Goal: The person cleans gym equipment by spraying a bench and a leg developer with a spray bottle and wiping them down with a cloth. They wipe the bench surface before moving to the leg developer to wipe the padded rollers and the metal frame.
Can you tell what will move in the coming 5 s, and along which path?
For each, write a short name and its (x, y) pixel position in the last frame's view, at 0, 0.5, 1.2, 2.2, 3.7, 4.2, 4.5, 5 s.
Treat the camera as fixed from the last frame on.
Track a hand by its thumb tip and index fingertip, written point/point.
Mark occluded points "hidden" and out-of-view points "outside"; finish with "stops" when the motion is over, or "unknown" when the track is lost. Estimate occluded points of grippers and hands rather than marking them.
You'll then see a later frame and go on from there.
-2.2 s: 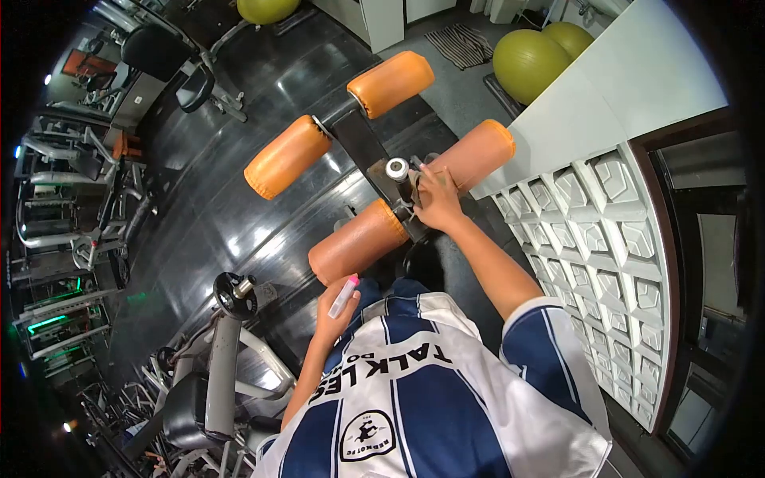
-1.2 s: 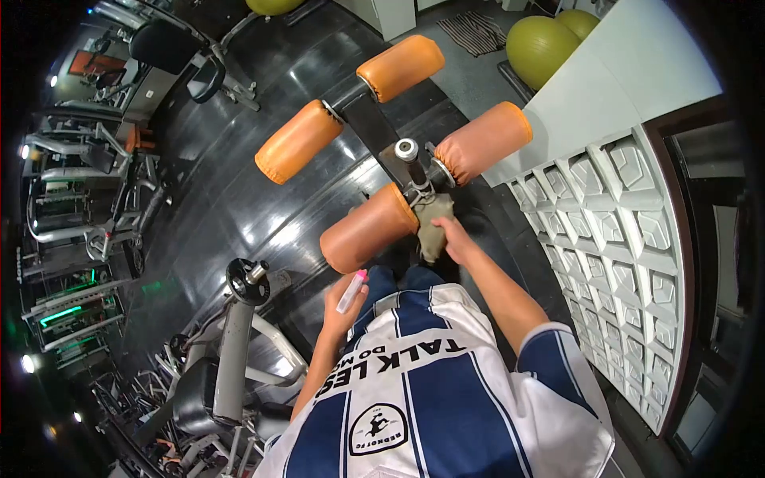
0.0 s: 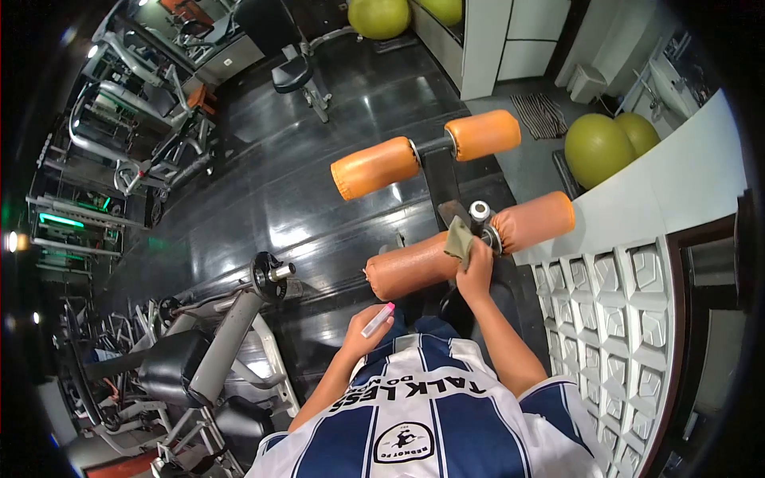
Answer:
clear spray bottle with pink nozzle: (377, 321) (329, 316) (253, 278) (307, 162) (345, 118) (320, 88) (343, 78) (379, 53)
olive green cloth: (459, 240) (474, 273) (387, 248) (379, 228) (315, 221) (309, 196) (345, 176) (377, 145)
left hand: (390, 316)/(388, 308) (341, 307)/(341, 313) (261, 272)/(265, 273) (318, 161)/(310, 162) (343, 123)/(344, 120) (329, 93)/(336, 97) (346, 84)/(351, 89) (383, 61)/(383, 64)
right hand: (463, 259)/(466, 236) (477, 270)/(478, 258) (388, 237)/(399, 238) (379, 226)/(390, 229) (309, 223)/(314, 230) (308, 197)/(319, 201) (337, 167)/(346, 178) (387, 134)/(404, 140)

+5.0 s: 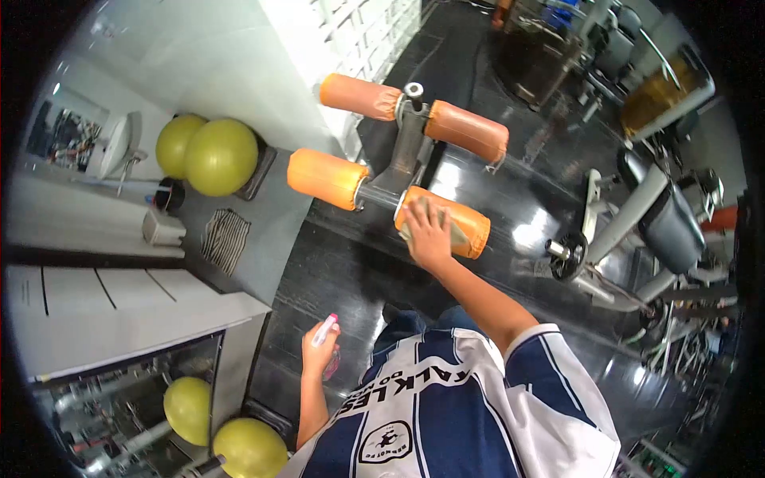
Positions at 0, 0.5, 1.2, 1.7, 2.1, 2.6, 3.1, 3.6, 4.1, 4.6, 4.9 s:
clear spray bottle with pink nozzle: (326, 341) (330, 295) (334, 260) (406, 196) (391, 223) (370, 187) (397, 204) (383, 189) (369, 204) (411, 196) (382, 209)
olive green cloth: (433, 226) (449, 253) (410, 202) (505, 211) (484, 222) (410, 208) (483, 236) (411, 223) (446, 216) (489, 239) (461, 218)
left hand: (335, 321)/(337, 325) (344, 285)/(345, 282) (349, 244)/(349, 248) (422, 198)/(418, 191) (404, 225)/(410, 211) (392, 179)/(398, 178) (410, 206)/(414, 199) (406, 189)/(409, 183) (386, 207)/(392, 204) (422, 204)/(425, 197) (399, 216)/(411, 212)
right hand: (412, 234)/(407, 205) (456, 262)/(457, 238) (388, 206)/(389, 180) (511, 205)/(509, 202) (479, 222)/(484, 209) (414, 206)/(416, 201) (477, 228)/(486, 223) (430, 219)/(426, 220) (432, 206)/(437, 203) (499, 244)/(493, 237) (441, 212)/(451, 205)

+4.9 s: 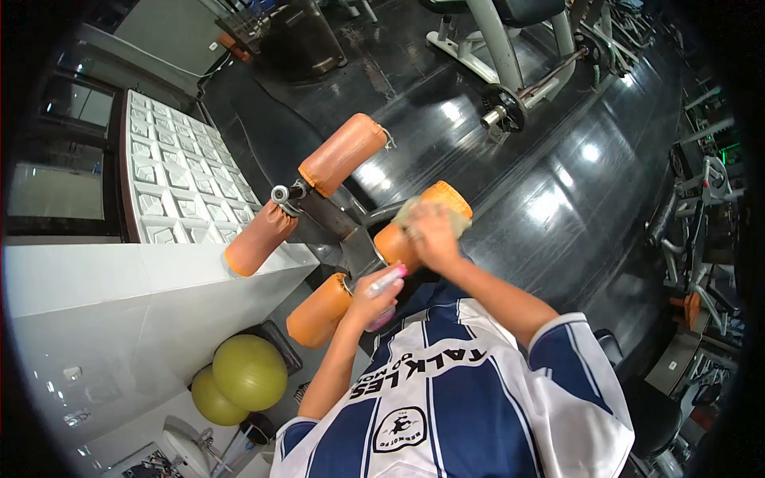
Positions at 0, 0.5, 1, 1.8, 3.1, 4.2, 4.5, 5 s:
clear spray bottle with pink nozzle: (384, 293) (362, 287) (376, 296) (386, 285) (359, 392) (332, 430) (316, 407) (305, 358)
olive green cloth: (428, 216) (408, 271) (431, 211) (456, 196) (446, 311) (408, 359) (394, 360) (365, 300)
left hand: (399, 281)/(400, 265) (368, 255)/(372, 246) (390, 283)/(390, 272) (399, 277)/(394, 266) (353, 375)/(352, 373) (324, 419)/(326, 413) (313, 395)/(312, 385) (304, 344)/(297, 328)
right hand: (413, 233)/(411, 219) (416, 257)/(412, 256) (409, 225)/(406, 209) (445, 202)/(443, 196) (450, 300)/(445, 300) (407, 346)/(402, 343) (393, 353)/(391, 346) (370, 310)/(370, 297)

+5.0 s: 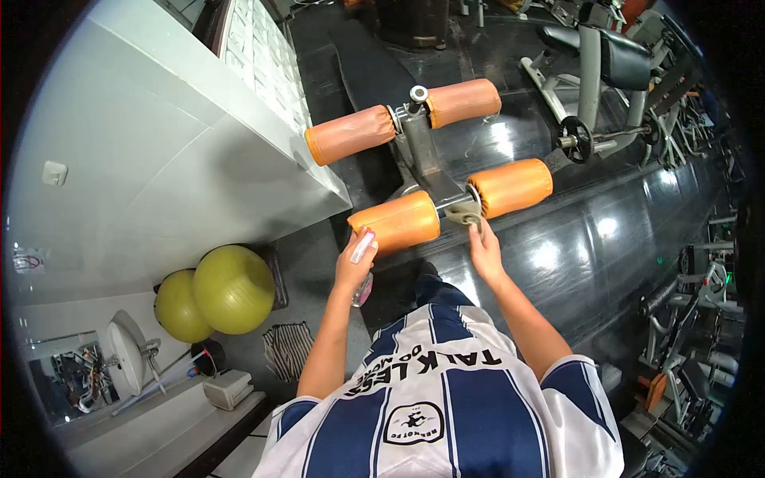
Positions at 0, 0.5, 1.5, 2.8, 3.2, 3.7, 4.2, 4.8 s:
clear spray bottle with pink nozzle: (362, 261) (345, 270) (308, 245) (306, 237) (313, 237) (300, 242) (353, 260) (354, 277)
olive green cloth: (465, 214) (382, 214) (387, 180) (362, 216) (409, 187) (363, 213) (420, 201) (362, 212)
left hand: (375, 241)/(366, 227) (340, 240)/(329, 231) (323, 232)/(327, 227) (319, 232)/(320, 227) (327, 233)/(328, 228) (320, 225)/(324, 222) (368, 261)/(372, 255) (361, 259)/(364, 253)
right hand: (470, 224)/(467, 215) (360, 238)/(349, 219) (402, 176)/(397, 179) (339, 232)/(344, 224) (415, 187)/(417, 192) (350, 224)/(352, 217) (407, 215)/(405, 202) (358, 207)/(358, 211)

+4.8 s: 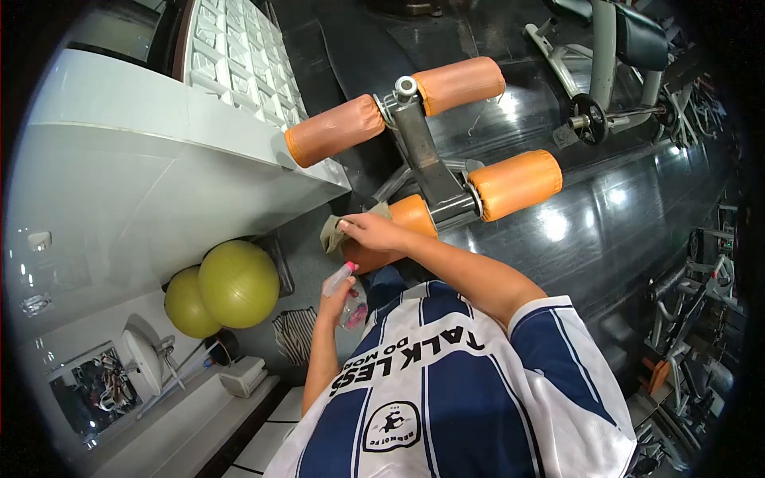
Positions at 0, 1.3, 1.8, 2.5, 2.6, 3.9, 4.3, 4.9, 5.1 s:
clear spray bottle with pink nozzle: (347, 293) (319, 270) (299, 252) (315, 248) (311, 246) (321, 259) (325, 272) (320, 254) (309, 261)
olive green cloth: (349, 227) (439, 248) (364, 233) (412, 222) (378, 226) (461, 215) (363, 254) (347, 263) (369, 247)
left hand: (352, 275)/(356, 266) (331, 267)/(339, 261) (309, 226)/(318, 219) (335, 221)/(340, 216) (329, 218)/(333, 211) (338, 240)/(342, 235) (342, 258)/(348, 254) (334, 224)/(339, 218) (327, 237)/(332, 229)
right hand: (344, 224)/(345, 225) (425, 262)/(428, 243) (339, 242)/(344, 231) (389, 234)/(398, 216) (358, 243)/(363, 226) (460, 226)/(458, 222) (371, 249)/(372, 245) (340, 259)/(347, 257) (383, 240)/(382, 235)

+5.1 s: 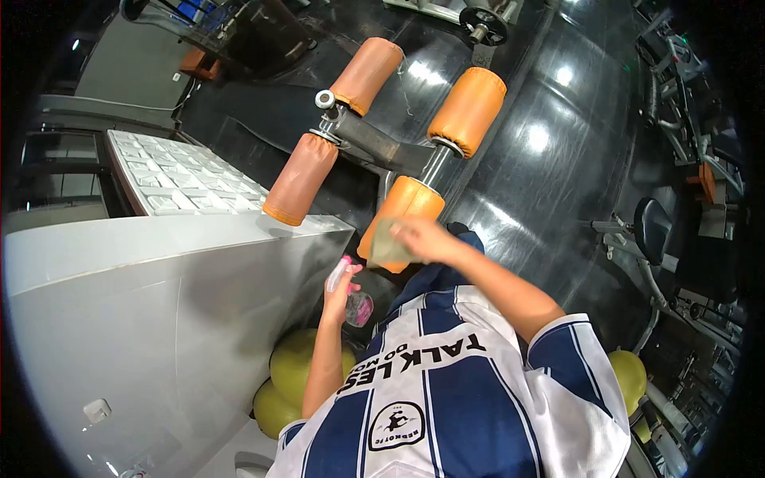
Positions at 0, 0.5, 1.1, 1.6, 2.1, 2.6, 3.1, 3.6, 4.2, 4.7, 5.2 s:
clear spray bottle with pink nozzle: (350, 295) (370, 290) (357, 287) (330, 292) (332, 225) (355, 162) (390, 198) (419, 213) (341, 197) (365, 197) (373, 206)
olive green cloth: (390, 243) (384, 254) (391, 239) (445, 196) (463, 156) (450, 62) (436, 63) (435, 68) (402, 97) (424, 156) (410, 152)
left hand: (352, 263)/(352, 256) (373, 260)/(373, 252) (354, 254)/(352, 246) (328, 262)/(333, 259) (340, 208)/(339, 220) (363, 141)/(363, 166) (391, 175)/(395, 198) (422, 189)/(425, 212) (350, 180)/(348, 176) (376, 190)/(366, 179) (395, 197)/(387, 188)
right hand: (396, 227)/(394, 226) (393, 247)/(398, 245) (403, 236)/(405, 237) (444, 174)/(439, 183) (467, 134)/(461, 142) (451, 40)/(442, 53) (431, 43)/(427, 57) (437, 43)/(426, 60) (402, 92)/(390, 81) (427, 148)/(417, 123) (438, 165)/(419, 147)

